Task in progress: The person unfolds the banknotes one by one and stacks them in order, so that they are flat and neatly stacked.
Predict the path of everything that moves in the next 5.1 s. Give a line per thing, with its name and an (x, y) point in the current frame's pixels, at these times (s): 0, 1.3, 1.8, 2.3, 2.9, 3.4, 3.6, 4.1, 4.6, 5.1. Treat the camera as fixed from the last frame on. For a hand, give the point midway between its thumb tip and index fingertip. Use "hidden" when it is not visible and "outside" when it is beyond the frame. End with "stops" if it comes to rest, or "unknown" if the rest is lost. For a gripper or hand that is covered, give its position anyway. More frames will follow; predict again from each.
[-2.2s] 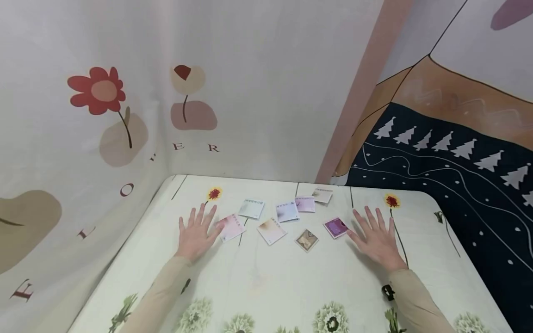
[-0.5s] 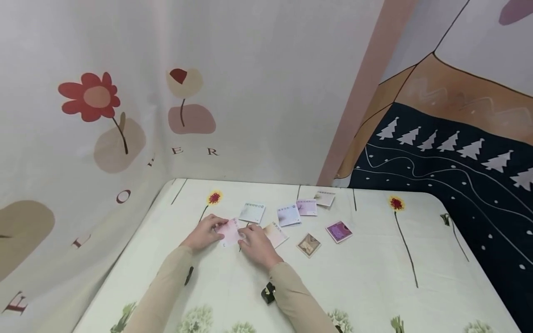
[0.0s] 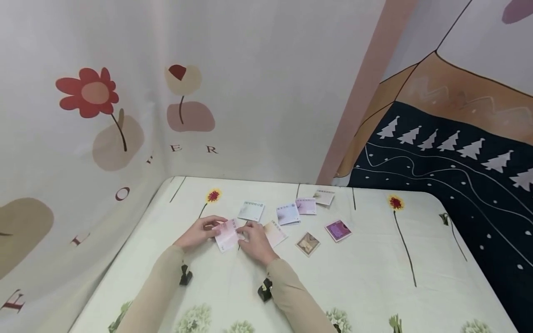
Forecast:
pink 100 banknote: (227, 235) (267, 229) (289, 232) (305, 233) (307, 236) (303, 233) (300, 232) (298, 233) stops
left hand: (216, 227) (251, 221) (274, 226) (288, 229) (290, 237) (290, 232) (292, 234) (289, 236) (289, 237) (283, 233)
right hand: (230, 237) (273, 225) (298, 226) (312, 230) (309, 231) (303, 229) (299, 229) (295, 231) (298, 233) (302, 234)

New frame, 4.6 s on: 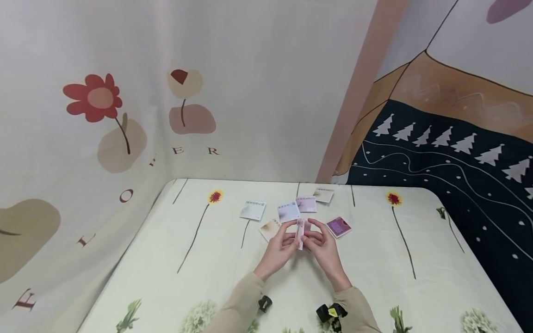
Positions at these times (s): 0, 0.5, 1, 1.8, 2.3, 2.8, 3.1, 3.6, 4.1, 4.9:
pink 100 banknote: (301, 233) (299, 233) (297, 236) (293, 245) (285, 252) (273, 262) (265, 263) stops
left hand: (291, 233) (284, 230) (281, 236) (270, 246) (256, 251) (245, 260) (238, 261) (236, 262) stops
right hand: (299, 230) (303, 230) (305, 232) (307, 244) (302, 250) (288, 258) (281, 260) (278, 262) stops

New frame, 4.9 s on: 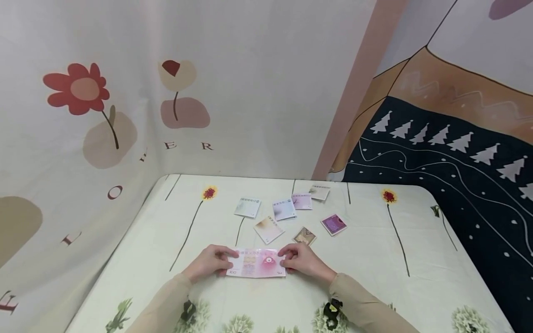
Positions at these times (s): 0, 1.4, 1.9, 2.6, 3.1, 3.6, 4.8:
left hand: (228, 262) (228, 258) (228, 238) (224, 211) (229, 206) (232, 207) (242, 206)
right hand: (272, 262) (271, 261) (265, 241) (252, 218) (251, 214) (251, 215) (261, 213)

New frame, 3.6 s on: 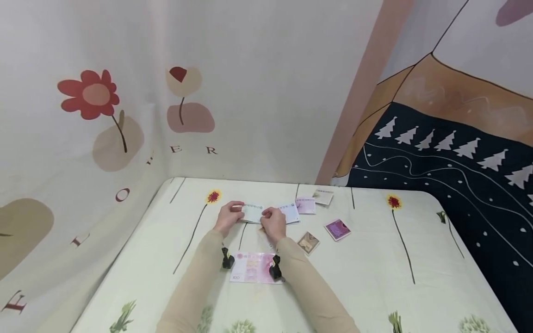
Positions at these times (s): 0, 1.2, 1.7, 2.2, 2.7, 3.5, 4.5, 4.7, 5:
green 50 banknote: (252, 214) (261, 214) (272, 220) (280, 224) (285, 228) (288, 230) (279, 245) (278, 247) (275, 247)
left hand: (236, 210) (246, 209) (255, 218) (263, 225) (277, 229) (280, 229) (254, 239) (251, 242) (245, 243)
right hand: (255, 218) (265, 216) (277, 220) (283, 221) (281, 225) (284, 227) (293, 240) (292, 242) (292, 244)

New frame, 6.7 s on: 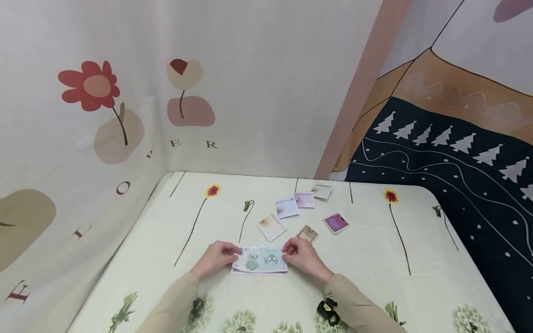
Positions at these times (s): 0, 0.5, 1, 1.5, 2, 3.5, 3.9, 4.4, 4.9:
left hand: (231, 257) (232, 258) (232, 259) (233, 257) (244, 251) (254, 226) (254, 219) (260, 222) (260, 223)
right hand: (277, 256) (276, 256) (276, 256) (276, 257) (281, 249) (284, 237) (276, 233) stops

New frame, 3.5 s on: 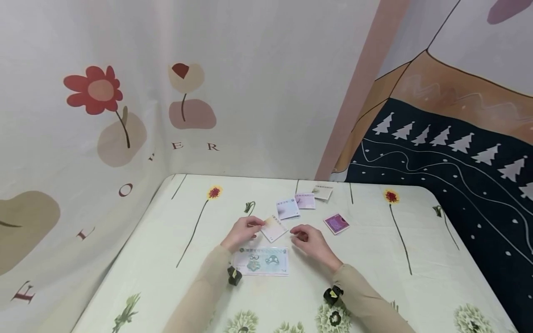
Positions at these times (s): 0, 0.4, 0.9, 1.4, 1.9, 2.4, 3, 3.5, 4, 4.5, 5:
tan 20 banknote: (273, 229) (272, 230) (271, 232) (273, 231) (275, 227) (280, 227) (285, 232) (288, 232) (289, 234) (286, 233) (286, 238)
left hand: (255, 227) (255, 220) (261, 223) (261, 223) (261, 219) (266, 221) (271, 229) (276, 234) (283, 234) (272, 222) (263, 229)
right hand: (284, 237) (277, 234) (276, 233) (276, 232) (277, 229) (285, 227) (289, 229) (288, 227) (286, 229) (290, 227) (293, 232)

